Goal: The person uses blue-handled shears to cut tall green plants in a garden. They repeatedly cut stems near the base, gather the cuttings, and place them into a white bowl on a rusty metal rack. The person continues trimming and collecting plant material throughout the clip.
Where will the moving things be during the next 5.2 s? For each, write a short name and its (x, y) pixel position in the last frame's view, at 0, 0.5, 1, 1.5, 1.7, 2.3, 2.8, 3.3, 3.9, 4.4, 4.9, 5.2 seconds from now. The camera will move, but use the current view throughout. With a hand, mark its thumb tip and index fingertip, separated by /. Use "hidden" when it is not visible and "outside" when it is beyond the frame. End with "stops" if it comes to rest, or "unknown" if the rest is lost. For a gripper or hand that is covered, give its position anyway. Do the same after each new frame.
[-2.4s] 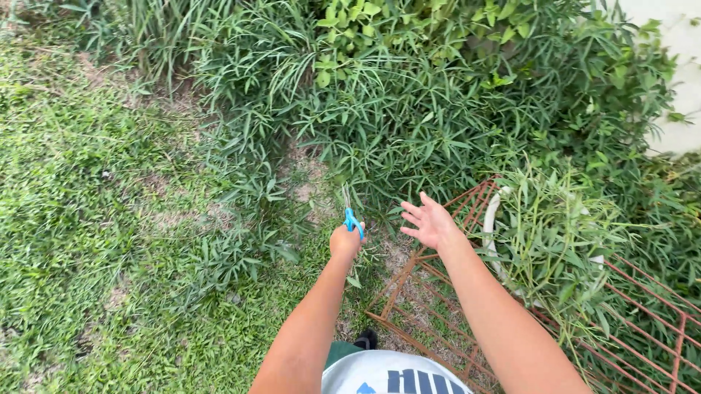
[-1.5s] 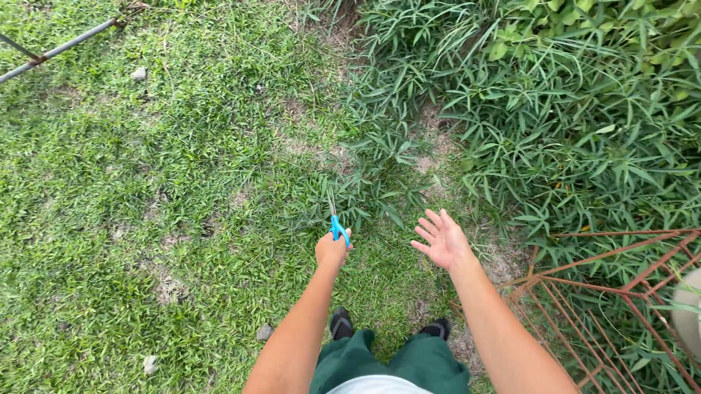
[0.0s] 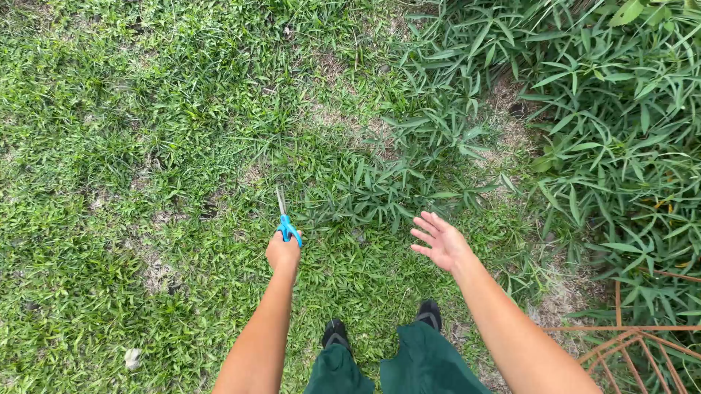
blue-handled scissors: (285, 222) (302, 209) (299, 186) (311, 150) (337, 138) (488, 159) (488, 169) (485, 202) (481, 184) (485, 155) (481, 173) (512, 176)
bunch of long leafy vines: (367, 192) (367, 192) (367, 192) (312, 171) (326, 179) (486, 175) (634, 176) (545, 216) (634, 179) (632, 161) (640, 158) (650, 192)
left hand: (300, 231)/(290, 239) (312, 216)/(305, 223) (311, 182)/(308, 186) (333, 152)/(326, 149) (356, 149)/(352, 144) (481, 184)/(481, 177) (486, 190)/(481, 187) (485, 219)/(481, 217) (488, 198)/(481, 198) (493, 169)/(484, 168) (495, 178)/(482, 189) (518, 170)/(522, 181)
right hand: (435, 214)/(422, 212) (401, 208)/(395, 207) (371, 182)/(369, 180) (389, 169)/(388, 164) (369, 198)/(390, 165) (462, 148)/(466, 142) outside (579, 223)/(571, 215) outside (688, 157)/(675, 153) outside outside

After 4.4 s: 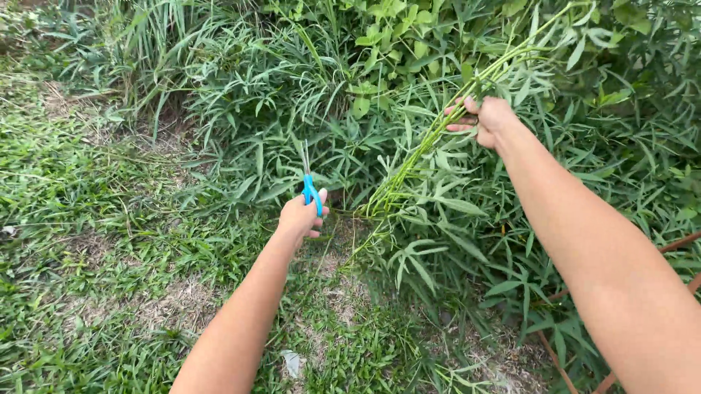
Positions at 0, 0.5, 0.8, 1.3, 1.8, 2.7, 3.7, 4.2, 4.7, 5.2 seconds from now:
blue-handled scissors: (309, 184) (330, 214) (371, 208) (323, 182) (336, 224) (368, 198) (466, 229) (517, 257) (516, 270) (515, 272)
bunch of long leafy vines: (440, 129) (431, 107) (461, 125) (432, 171) (441, 261) (474, 205) (500, 310) (530, 332) (532, 320) (521, 327)
left hand: (324, 192)/(323, 202) (343, 209)/(347, 233) (369, 197)/(385, 209) (348, 176)/(340, 171) (361, 231)/(354, 223) (389, 202)/(389, 198) (479, 247)/(470, 244) (520, 282)/(504, 278) (512, 291)/(495, 284) (515, 296)/(505, 297)
right hand: (467, 97)/(457, 101) (473, 49)/(458, 52) (539, 47)/(525, 57) (582, 182)/(564, 176) (514, 350)/(510, 351) (567, 238)/(563, 232) (518, 350)/(505, 348) (528, 365)/(517, 372) (550, 356)/(540, 346) (532, 364)/(522, 357)

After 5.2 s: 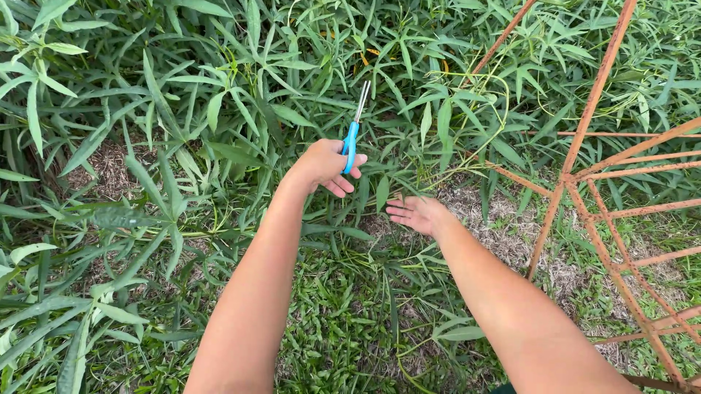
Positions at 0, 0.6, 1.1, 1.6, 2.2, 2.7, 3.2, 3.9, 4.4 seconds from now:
blue-handled scissors: (353, 131) (374, 170) (373, 178) (345, 141) (343, 138) (265, 65) (334, 185) (321, 190) (315, 182)
bunch of long leafy vines: (378, 200) (391, 193) (417, 182) (353, 233) (353, 233) (353, 233) (353, 233) (339, 225) (344, 229)
green vine cutting: hidden hidden (444, 128) (408, 99) (425, 66) (424, 47) (419, 50) (409, 31) (417, 30)
left hand: (363, 158)/(356, 163) (370, 192)/(360, 187) (360, 196)/(359, 186) (347, 166)/(338, 156) (350, 163)/(342, 157) (291, 90)/(292, 96) (342, 189)/(363, 228) (322, 181)/(354, 222) (327, 182)/(351, 216)
right hand: (404, 198)/(395, 197) (406, 192)/(398, 190) (416, 172)/(406, 171) (408, 193)/(402, 197) (372, 144)/(367, 141) (370, 134)/(366, 137) (367, 133)/(363, 134) (359, 110)/(354, 113) (364, 98)/(358, 102)

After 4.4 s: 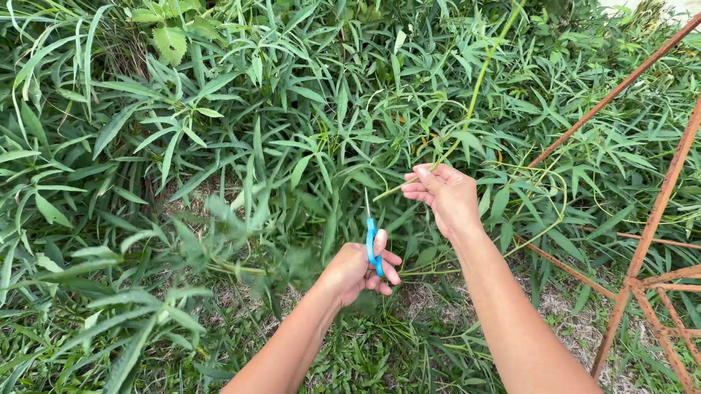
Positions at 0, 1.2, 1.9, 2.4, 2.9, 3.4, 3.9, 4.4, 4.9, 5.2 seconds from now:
blue-handled scissors: (371, 230) outside outside outside hidden hidden hidden hidden hidden hidden
bunch of long leafy vines: (394, 273) (480, 283) (480, 283) hidden hidden hidden hidden hidden hidden hidden
green vine cutting: (466, 125) (478, 33) outside outside hidden hidden hidden hidden hidden hidden
left hand: (383, 230)/(397, 264) (503, 20)/(491, 28) outside outside unknown
right hand: (420, 168)/(413, 171) (510, 82)/(511, 85) outside outside unknown

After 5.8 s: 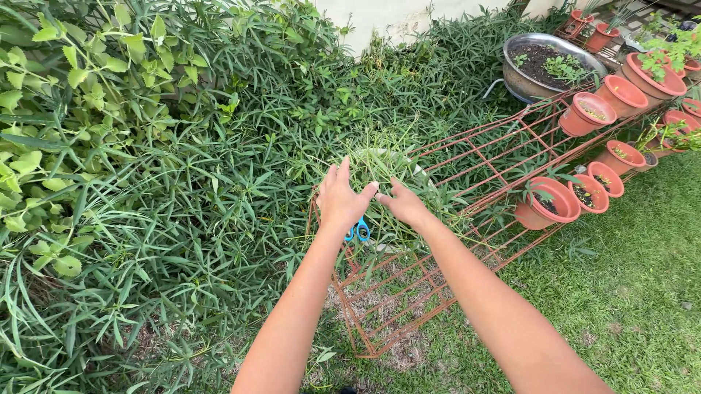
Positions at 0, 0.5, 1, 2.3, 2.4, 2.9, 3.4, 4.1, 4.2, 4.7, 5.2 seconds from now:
blue-handled scissors: (359, 224) (359, 224) (359, 224) (359, 224) (359, 224) (351, 224) (363, 218) (338, 217) (335, 222) (329, 239) (289, 281)
left hand: (368, 171)/(347, 154) (96, 62)/(72, 7) (145, 114)/(139, 86) (41, 67)/(27, 28) (80, 78)/(72, 45) (134, 61)/(138, 37) (307, 200)/(308, 198) (319, 231)/(318, 222) (316, 236)/(315, 227) (320, 266)/(311, 261) (298, 303)/(289, 298)
right hand: (379, 191)/(394, 180) (584, 146)/(596, 84) (423, 192)/(432, 176) (589, 121)/(657, 42) (531, 140)/(560, 88) (363, 231)/(363, 224) (374, 228)/(375, 229) (351, 222)/(347, 220) (345, 224)/(341, 223) (325, 238)/(326, 239) (283, 281)/(290, 283)

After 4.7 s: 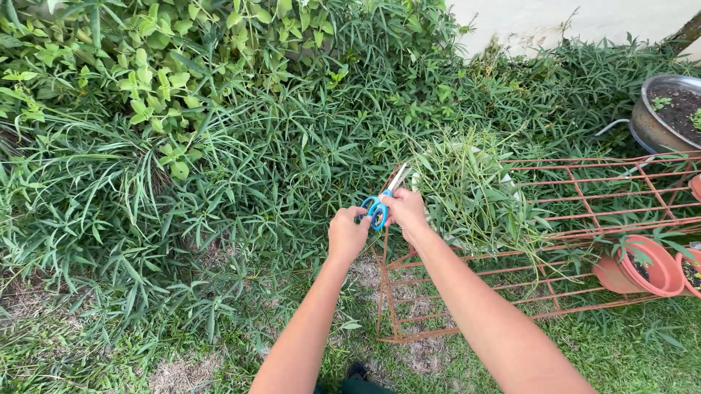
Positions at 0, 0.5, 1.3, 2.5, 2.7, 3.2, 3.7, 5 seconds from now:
blue-handled scissors: (384, 198) (336, 221) (259, 248) (312, 250) (313, 249) (321, 246) (318, 246) (311, 243)
bunch of long leafy vines: hidden hidden (313, 265) (313, 265) (313, 265) (321, 269) (325, 265) (295, 282)
left hand: (369, 217)/(362, 210) (338, 242)/(332, 236) (273, 257)/(273, 263) (320, 257)/(322, 257) (320, 256)/(321, 256) (328, 252)/(330, 253) (325, 253)/(326, 254) (320, 247)/(319, 250)
right hand: (381, 196)/(382, 198) (333, 218)/(337, 223) (327, 242)/(324, 242) (364, 261)/(364, 261) (368, 261)/(370, 261) (358, 255)/(356, 250) (360, 254)/(358, 251) (354, 243)/(349, 241)

